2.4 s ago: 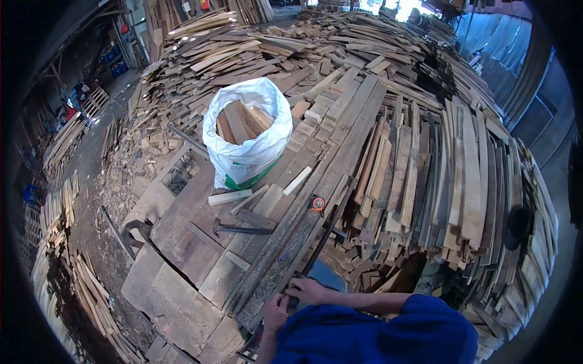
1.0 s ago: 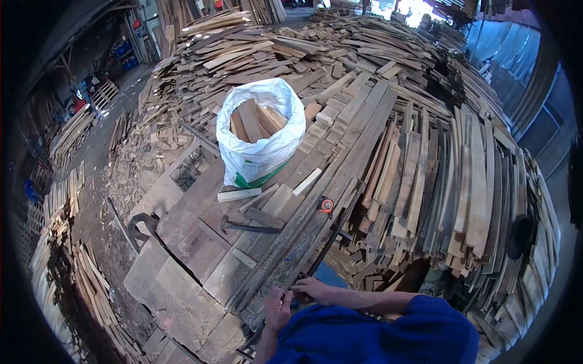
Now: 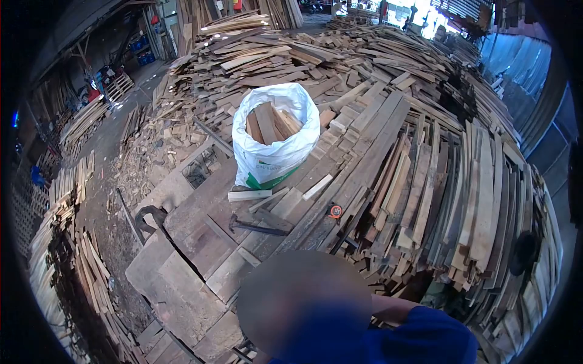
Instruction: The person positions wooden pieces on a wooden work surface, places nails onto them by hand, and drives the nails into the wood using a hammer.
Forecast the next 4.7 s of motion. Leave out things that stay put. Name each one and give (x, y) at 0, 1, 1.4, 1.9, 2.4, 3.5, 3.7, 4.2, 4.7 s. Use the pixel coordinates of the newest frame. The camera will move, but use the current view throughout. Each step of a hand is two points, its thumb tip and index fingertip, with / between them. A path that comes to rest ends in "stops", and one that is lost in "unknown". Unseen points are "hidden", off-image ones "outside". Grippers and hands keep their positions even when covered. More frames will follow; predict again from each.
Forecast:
left hand: (297, 297)/(293, 301) (281, 293)/(279, 299) (284, 291)/(281, 295) (283, 290)/(280, 294) (270, 290)/(268, 294) (285, 296)/(281, 297) (275, 292)/(272, 293) (281, 299)/(274, 300) (278, 299)/(272, 297)
right hand: (296, 290)/(300, 292) (288, 289)/(293, 291) (290, 285)/(295, 287) (291, 288)/(294, 291) (281, 283)/(287, 283) (281, 286)/(288, 288) (285, 285)/(293, 287) (296, 287)/(301, 291) (300, 286)/(306, 290)

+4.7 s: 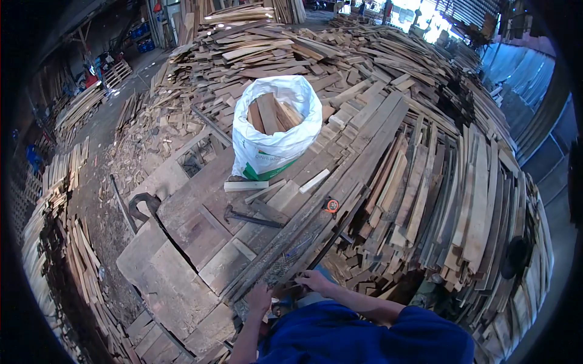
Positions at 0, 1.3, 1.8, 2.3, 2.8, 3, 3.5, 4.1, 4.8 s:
left hand: (272, 292)/(266, 290) (299, 313)/(294, 312) (298, 310)/(292, 309) (258, 266)/(255, 265) (257, 268)/(255, 267) (253, 273)/(251, 273) (209, 241)/(208, 242) (201, 212)/(199, 213) (202, 213)/(202, 214)
right hand: (295, 279)/(301, 284) (291, 309)/(299, 307) (290, 308)/(298, 305) (280, 252)/(284, 249) (260, 221)/(262, 213) (261, 223)/(261, 213) (254, 230)/(258, 218) stops

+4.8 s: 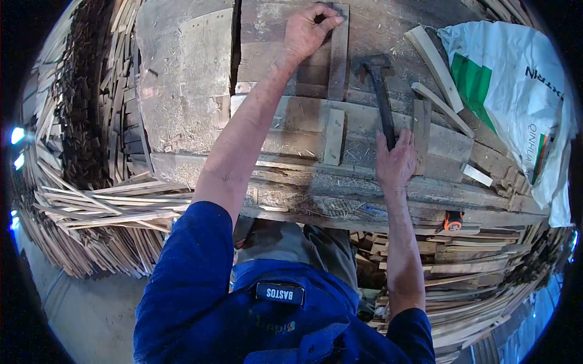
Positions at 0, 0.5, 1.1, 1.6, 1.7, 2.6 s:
dark claw hammer: (382, 96) (383, 97) (386, 39) (365, 49) (378, 38) (377, 43)
left hand: (338, 20)/(334, 19) (343, 24)/(336, 20) (342, 29)/(335, 22) (343, 29)/(336, 22) (340, 30)/(335, 24) (335, 53)/(289, 24)
right hand: (380, 134)/(398, 134) (384, 131)/(400, 135) (387, 85)/(388, 81) (376, 82)/(383, 85) (376, 73)/(381, 80) (392, 80)/(393, 85)

